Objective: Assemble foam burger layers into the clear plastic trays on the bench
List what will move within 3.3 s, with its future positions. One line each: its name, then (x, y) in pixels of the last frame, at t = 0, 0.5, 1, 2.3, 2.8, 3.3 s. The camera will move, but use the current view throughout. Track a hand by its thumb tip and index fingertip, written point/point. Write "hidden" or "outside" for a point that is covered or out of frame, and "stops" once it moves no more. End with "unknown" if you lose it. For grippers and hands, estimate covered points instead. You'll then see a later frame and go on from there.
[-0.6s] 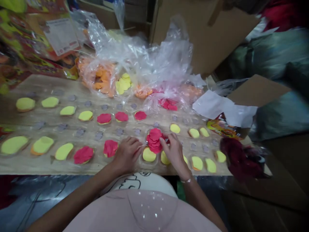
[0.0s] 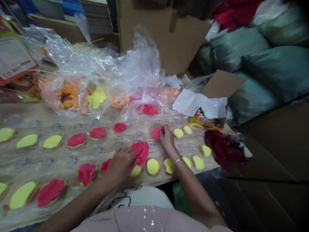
red foam slice: hidden hidden (159, 150) hidden hidden (195, 160)
red foam slice: hidden hidden (133, 160) hidden hidden (144, 147)
left hand: (137, 157)/(134, 161) (135, 148)/(136, 151) (133, 160)/(133, 152) unknown
right hand: (160, 131)/(159, 130) (143, 151)/(144, 152) (158, 145)/(160, 144) unknown

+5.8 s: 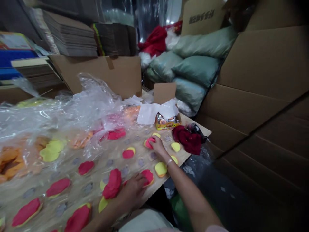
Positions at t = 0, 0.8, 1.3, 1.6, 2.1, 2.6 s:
stack of red foam slices: (113, 184) (111, 183) (112, 182) (120, 178) (122, 179) hidden
red foam slice: (147, 177) (130, 192) stops
red foam slice: hidden hidden hidden (146, 175) (160, 166) (163, 167)
left hand: (143, 188)/(148, 188) (109, 188)/(104, 190) (109, 181)/(109, 180) (118, 175)/(118, 171) (122, 176)/(121, 170) (134, 169)/(133, 164)
right hand: (151, 143)/(150, 141) (114, 182)/(116, 173) (115, 179)/(118, 174) (149, 171)/(149, 170) (165, 167)/(161, 163) (169, 160)/(169, 158)

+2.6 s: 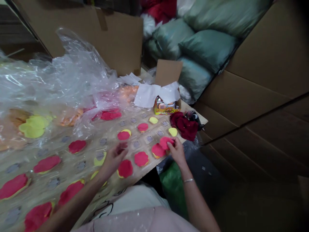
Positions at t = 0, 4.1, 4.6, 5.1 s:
right hand: (165, 144)/(165, 143) (173, 128)/(172, 127) (164, 129)/(165, 126) (149, 123)/(150, 123)

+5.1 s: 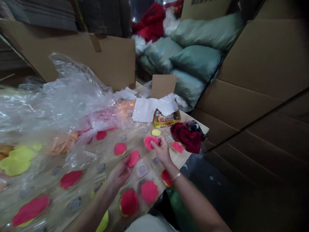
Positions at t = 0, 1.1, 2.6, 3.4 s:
red foam slice: hidden (100, 223) outside outside
red foam slice: (151, 142) (155, 134) stops
red foam slice: hidden hidden (116, 130) (114, 172)
right hand: (152, 142)/(154, 141) (145, 171)/(142, 171) (94, 140)/(97, 138) (103, 181)/(106, 175)

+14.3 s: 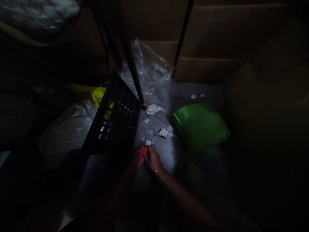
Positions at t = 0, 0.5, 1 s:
red foam slice: (143, 153) (152, 155) (147, 148)
foam bun with yellow slice: (144, 150) (154, 152) (149, 143)
clear plastic clamshell tray: (149, 137) (148, 137) (152, 143)
left hand: (144, 150)/(145, 149) (145, 140)/(144, 139) (148, 149)/(144, 142)
right hand: (144, 155)/(145, 149) (152, 153)/(155, 153) (147, 147)/(148, 142)

